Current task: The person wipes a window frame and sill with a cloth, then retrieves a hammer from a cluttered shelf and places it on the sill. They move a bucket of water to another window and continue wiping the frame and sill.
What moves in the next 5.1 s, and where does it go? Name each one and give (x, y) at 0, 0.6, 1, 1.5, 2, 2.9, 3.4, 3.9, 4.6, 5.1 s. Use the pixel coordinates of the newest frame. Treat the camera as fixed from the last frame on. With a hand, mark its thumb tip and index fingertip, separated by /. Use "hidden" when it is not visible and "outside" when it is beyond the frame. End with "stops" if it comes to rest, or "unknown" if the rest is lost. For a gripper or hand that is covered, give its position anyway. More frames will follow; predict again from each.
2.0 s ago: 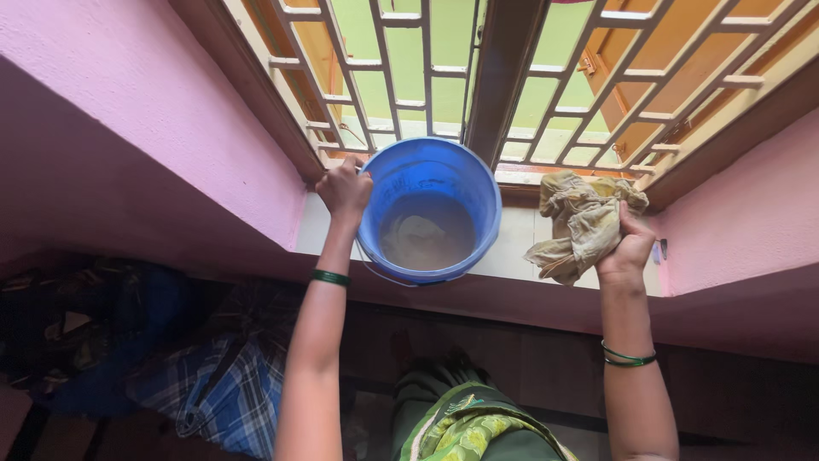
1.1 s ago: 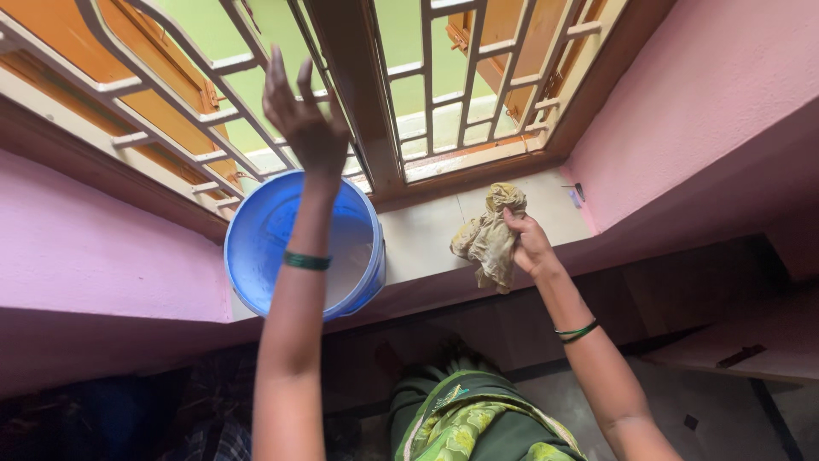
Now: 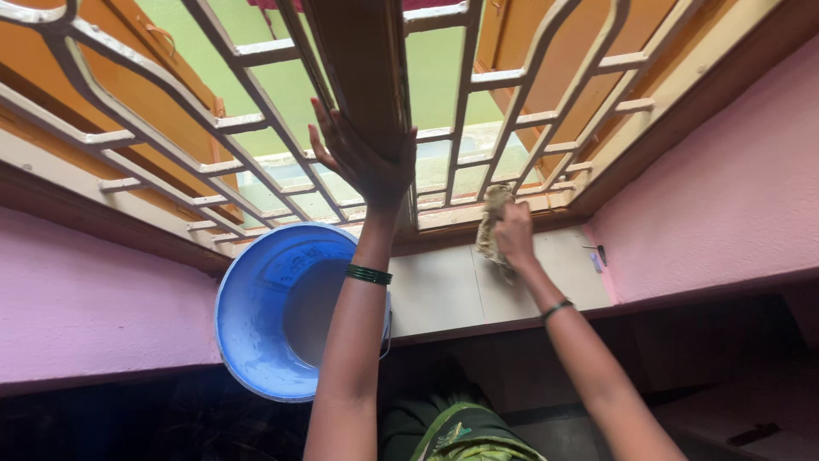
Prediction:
yellowish-beige cleaning cloth: (494, 225) (486, 224) (483, 233) (474, 234) (470, 247) (447, 240) (516, 245) (546, 244) (648, 144) (561, 217)
right hand: (502, 222)/(492, 206) (484, 241)/(478, 222) (446, 231)/(451, 240) (433, 239)/(424, 218) (439, 253)/(433, 229) (442, 266)/(440, 264) (510, 242)/(509, 234) (580, 228)/(571, 209) (628, 148)/(674, 136) (564, 215)/(576, 200)

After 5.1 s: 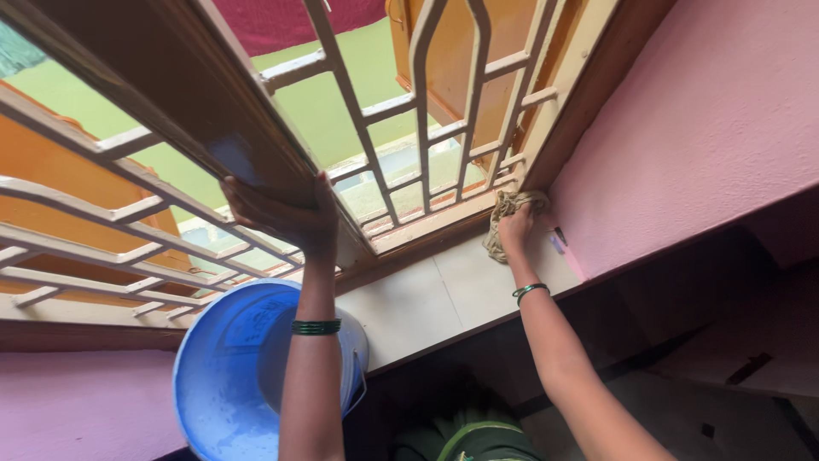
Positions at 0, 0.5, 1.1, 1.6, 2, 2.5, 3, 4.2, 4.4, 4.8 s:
yellowish-beige cleaning cloth: (512, 218) (551, 191) (590, 68) outside outside (595, 17) (590, 29) (519, 147) (479, 185) (467, 188)
right hand: (514, 215)/(522, 198) (569, 181)/(569, 170) (570, 86)/(602, 51) outside unknown

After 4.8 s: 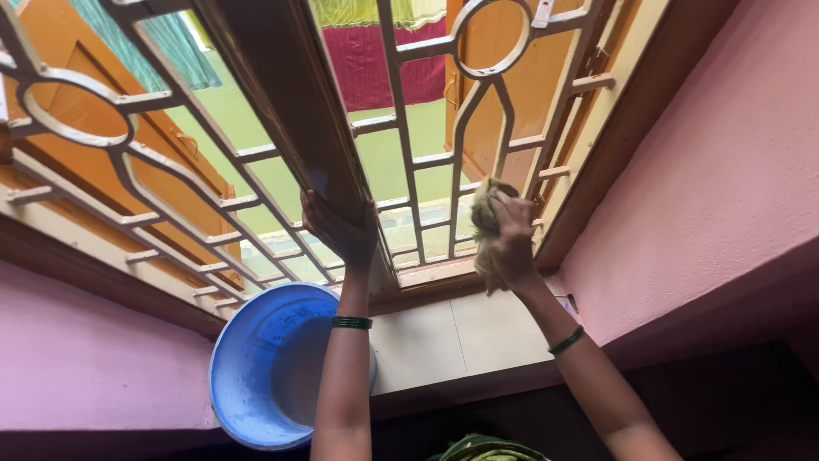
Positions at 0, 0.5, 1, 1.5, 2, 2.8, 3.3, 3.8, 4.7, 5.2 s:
yellowish-beige cleaning cloth: (490, 228) (489, 117) (430, 98) (468, 66) (545, 122) (587, 70) (646, 22) (615, 29) (548, 39) (335, 97)
right hand: (488, 223)/(490, 200) (507, 121)/(504, 80) (430, 73)/(433, 47) (486, 42)/outside (587, 92)/(596, 34) (610, 57)/(616, 8) outside outside (623, 1)/outside (358, 37)/outside

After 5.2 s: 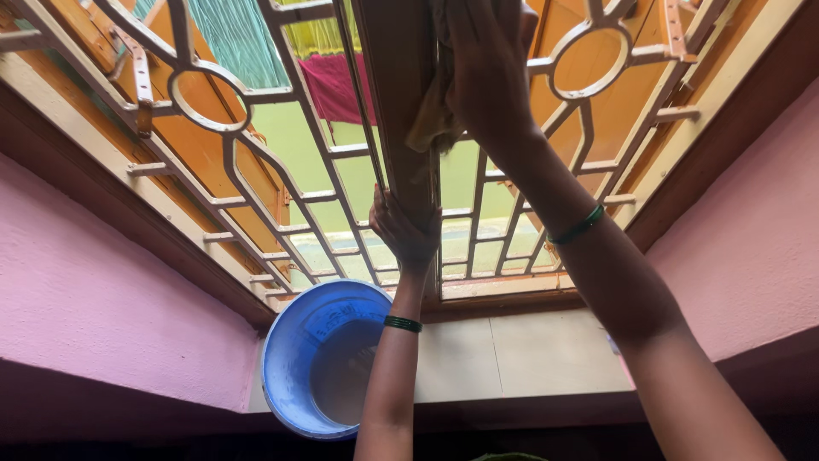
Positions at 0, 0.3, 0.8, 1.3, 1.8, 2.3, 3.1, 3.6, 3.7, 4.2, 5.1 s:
yellowish-beige cleaning cloth: (438, 102) (470, 153) (469, 170) (513, 270) (685, 168) (604, 269) (503, 325) (493, 314) (496, 311) (490, 305) (486, 319)
right hand: (469, 50)/(451, 1) (463, 114)/(453, 99) (467, 188)/(459, 172) (508, 264)/(513, 248) (668, 180)/(717, 160) (607, 267)/(639, 259) (516, 314)/(520, 302) (463, 307)/(456, 297) (469, 306)/(464, 301) (469, 307)/(461, 289) (471, 322)/(467, 308)

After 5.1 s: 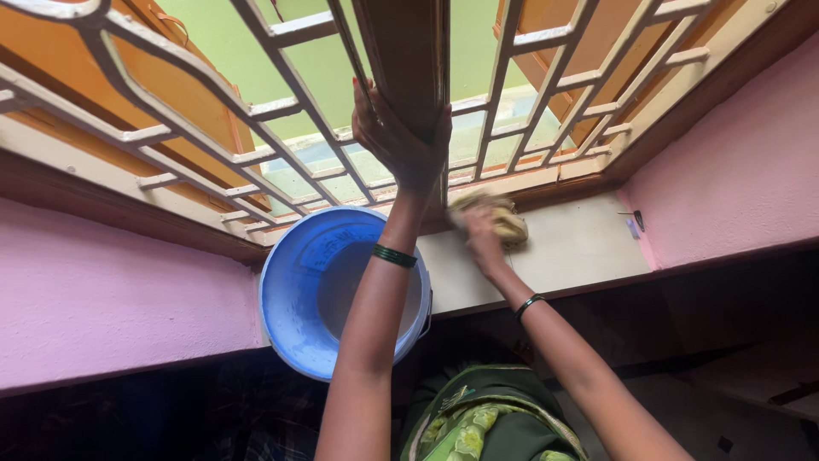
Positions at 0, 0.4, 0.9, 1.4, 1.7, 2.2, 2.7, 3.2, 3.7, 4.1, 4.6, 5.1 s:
yellowish-beige cleaning cloth: (495, 219) (486, 176) (454, 139) (426, 152) (432, 193) (458, 220) (499, 221) (557, 234) (568, 238) (568, 238) (553, 229) (545, 208)
left hand: (446, 104)/(370, 89) (429, 114)/(370, 87) (372, 189)/(353, 155) (369, 187)/(356, 155) (368, 187)/(357, 155) stops
right hand: (478, 224)/(472, 208) (511, 178)/(506, 154) (457, 150)/(480, 108) (410, 166)/(432, 147) (419, 204)/(418, 191) (431, 248)/(415, 235) (503, 225)/(493, 214) (535, 229)/(535, 213) (515, 206)/(523, 200) (516, 200)/(524, 201) (553, 215)/(554, 194) (535, 200)/(532, 187)

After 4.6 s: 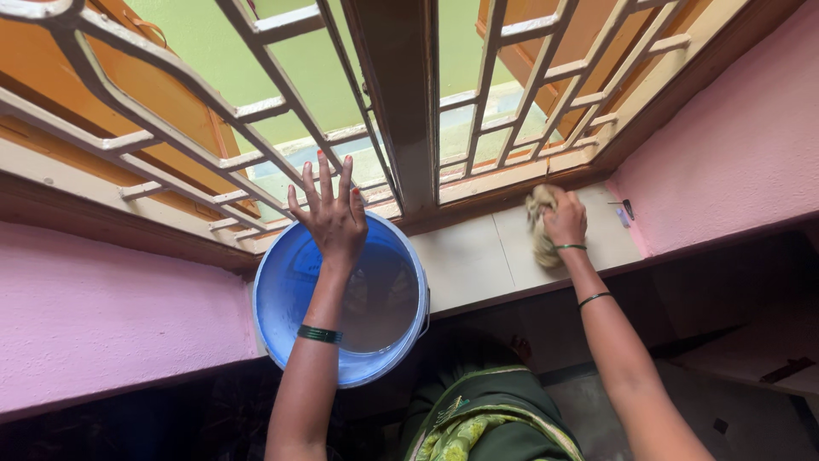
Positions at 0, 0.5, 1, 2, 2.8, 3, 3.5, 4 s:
yellowish-beige cleaning cloth: (544, 223) (535, 203) (542, 204) (553, 227) (553, 227) (553, 227) hidden hidden
left hand: (353, 188)/(347, 158) (352, 187)/(347, 157) (354, 187)/(348, 158) (380, 220)/(362, 197) outside outside outside outside
right hand: (543, 209)/(544, 188) (525, 195)/(521, 182) (533, 203)/(527, 197) (541, 177)/(535, 170) (389, 371)/(372, 378) outside outside outside

